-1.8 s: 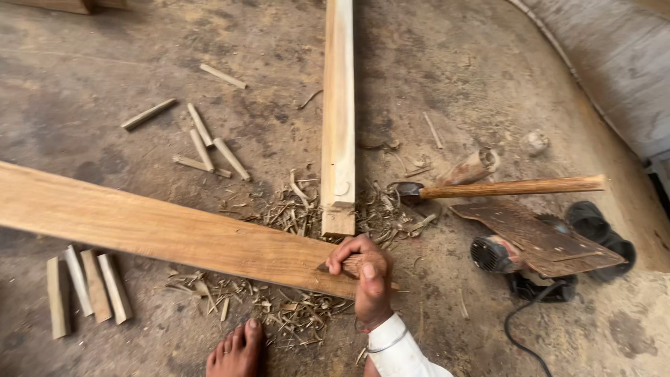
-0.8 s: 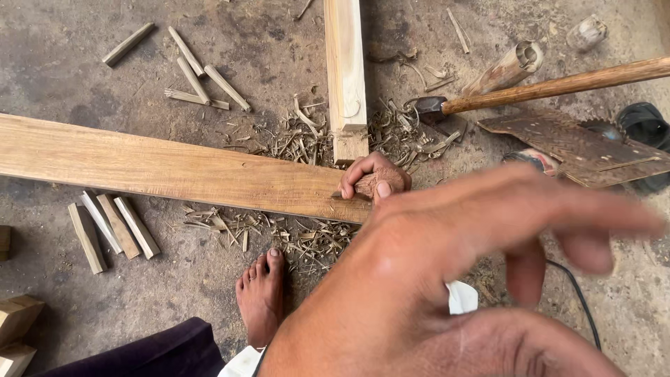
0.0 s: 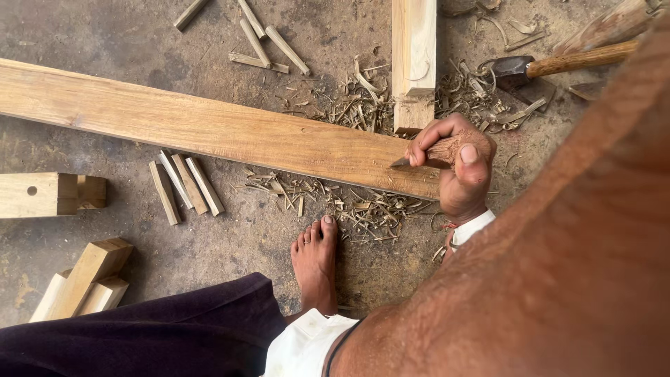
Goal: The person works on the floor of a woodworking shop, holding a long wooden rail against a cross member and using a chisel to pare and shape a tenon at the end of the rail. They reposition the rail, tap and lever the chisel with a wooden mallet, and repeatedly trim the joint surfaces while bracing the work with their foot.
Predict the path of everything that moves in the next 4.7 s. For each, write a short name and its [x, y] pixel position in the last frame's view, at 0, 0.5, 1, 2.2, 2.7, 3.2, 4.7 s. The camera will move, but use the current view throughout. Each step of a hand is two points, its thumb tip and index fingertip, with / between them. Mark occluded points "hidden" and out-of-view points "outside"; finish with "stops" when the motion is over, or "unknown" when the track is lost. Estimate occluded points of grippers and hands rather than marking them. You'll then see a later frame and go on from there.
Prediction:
left hand: [323, 243]/[322, 217] [324, 237]/[322, 217] [323, 238]/[320, 214] [335, 217]/[324, 213] [327, 234]/[324, 215] [323, 233]/[322, 212] [312, 226]/[307, 206]
right hand: [465, 148]/[431, 147] [460, 149]/[426, 148] [459, 148]/[427, 149] [447, 143]/[423, 159] [441, 149]/[414, 151] [447, 148]/[416, 150] [238, 307]/[256, 271]

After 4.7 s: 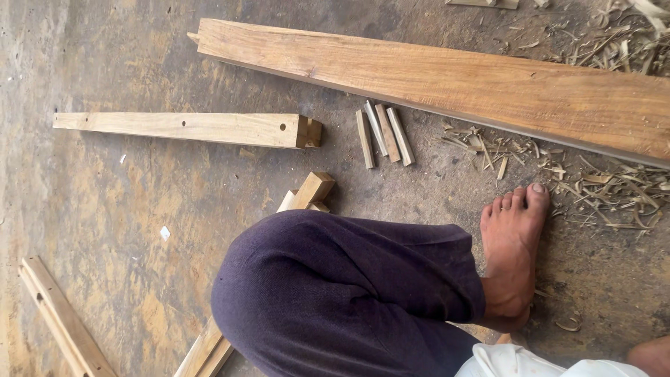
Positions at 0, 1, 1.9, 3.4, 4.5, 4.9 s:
short wooden peg: [401, 136] [401, 136] [401, 136] [406, 125] outside outside
left hand: [538, 201]/[536, 178] [534, 197]/[531, 178] [534, 188]/[526, 172] [412, 112]/[396, 110] outside outside
right hand: [482, 265]/[484, 235] outside/[666, 163] outside outside outside outside

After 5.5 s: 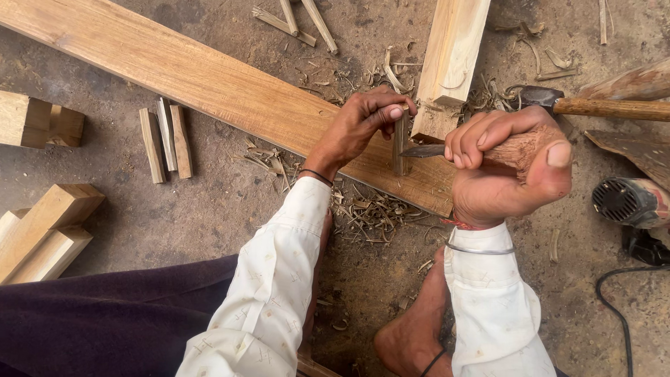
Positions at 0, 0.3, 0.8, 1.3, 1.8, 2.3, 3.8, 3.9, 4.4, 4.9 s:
wooden-handled chisel: [476, 150] [519, 139] [499, 135] [493, 137] [486, 139] [486, 158] [496, 144] [508, 143] [565, 143] [604, 159]
short wooden peg: [401, 141] [405, 142] [404, 141] [402, 143] [400, 152] [406, 160] [410, 145] stops
left hand: [405, 108]/[416, 112] [413, 109]/[422, 111] [410, 107]/[421, 104] [413, 116]/[421, 113] [403, 118]/[409, 115] [416, 133]/[427, 128] [416, 120]/[427, 114] [416, 123]/[426, 118] stops
right hand: [562, 145]/[490, 151] [649, 139]/[536, 135] [604, 153]/[514, 129] [600, 133]/[510, 134] [594, 131]/[505, 135] [594, 162]/[511, 157] [591, 143]/[514, 144] [614, 159]/[530, 151] outside/[569, 146] outside/[586, 159]

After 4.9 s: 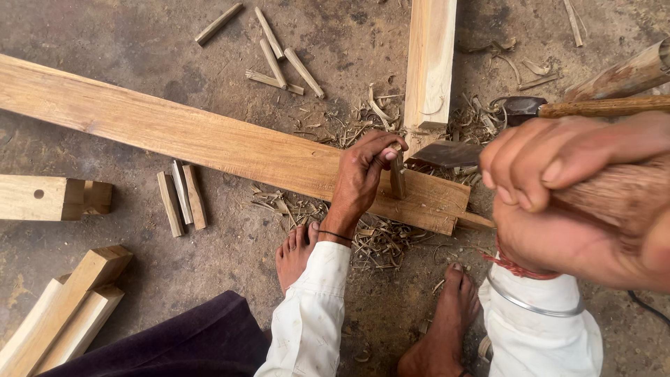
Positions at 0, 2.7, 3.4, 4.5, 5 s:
wooden-handled chisel: [534, 173] [450, 153] [523, 146] stops
short wooden peg: [397, 173] [406, 169] [403, 164] [411, 163] [413, 163]
left hand: [396, 149]/[406, 146] [418, 135]/[421, 132] [408, 137]/[410, 130] [417, 136]/[419, 131] [419, 133]/[421, 129]
right hand: [620, 187]/[524, 173] [481, 128]/[453, 146] [619, 141]/[535, 147] [624, 112]/[528, 136] [650, 124]/[539, 139]

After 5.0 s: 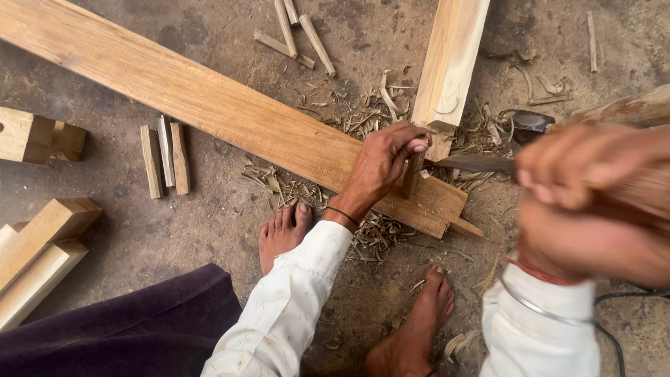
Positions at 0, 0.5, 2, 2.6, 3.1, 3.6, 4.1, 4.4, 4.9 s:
wooden-handled chisel: [544, 173] [478, 182] [581, 175] [477, 172] [480, 171] [522, 186] [483, 182] [479, 189] [458, 195]
right hand: outside/[559, 172] [591, 187]/[510, 177] [602, 197]/[523, 180] [547, 175]/[490, 169] [529, 161]/[478, 168] [633, 211]/[539, 194] [569, 186]/[492, 178] [551, 197]/[490, 188] [493, 183]/[460, 189]

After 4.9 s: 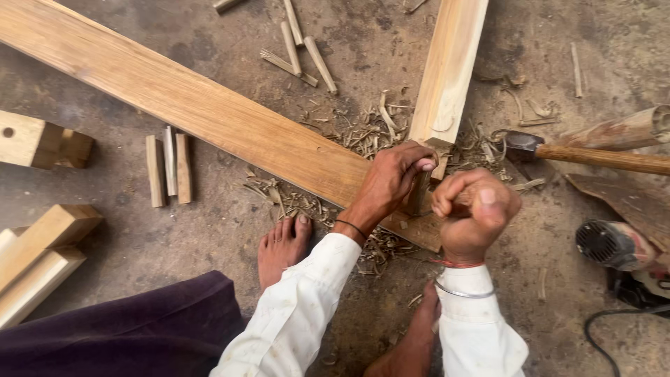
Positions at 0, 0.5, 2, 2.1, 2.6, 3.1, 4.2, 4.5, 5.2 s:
wooden-handled chisel: [456, 203] [485, 189] [522, 195] [547, 197] [475, 187] [476, 192] [469, 190] [468, 221] [451, 297]
short wooden peg: [421, 188] [419, 185] [419, 185] [419, 183] [418, 180] [419, 181] [418, 176] [408, 168] [417, 200]
left hand: [427, 158]/[431, 150] [429, 155]/[431, 149] [428, 154]/[430, 150] [427, 155]/[428, 151] [429, 153]/[428, 151] [428, 154]/[427, 149] [426, 147]/[428, 144] [399, 136]/[402, 133] [408, 211]/[402, 211]
right hand: [490, 191]/[459, 198] [597, 185]/[523, 165] [615, 217]/[526, 201] [618, 233]/[532, 208] [564, 189]/[501, 183] [546, 185]/[485, 189] [541, 187]/[481, 190] [519, 223]/[483, 212] [449, 317]/[457, 292]

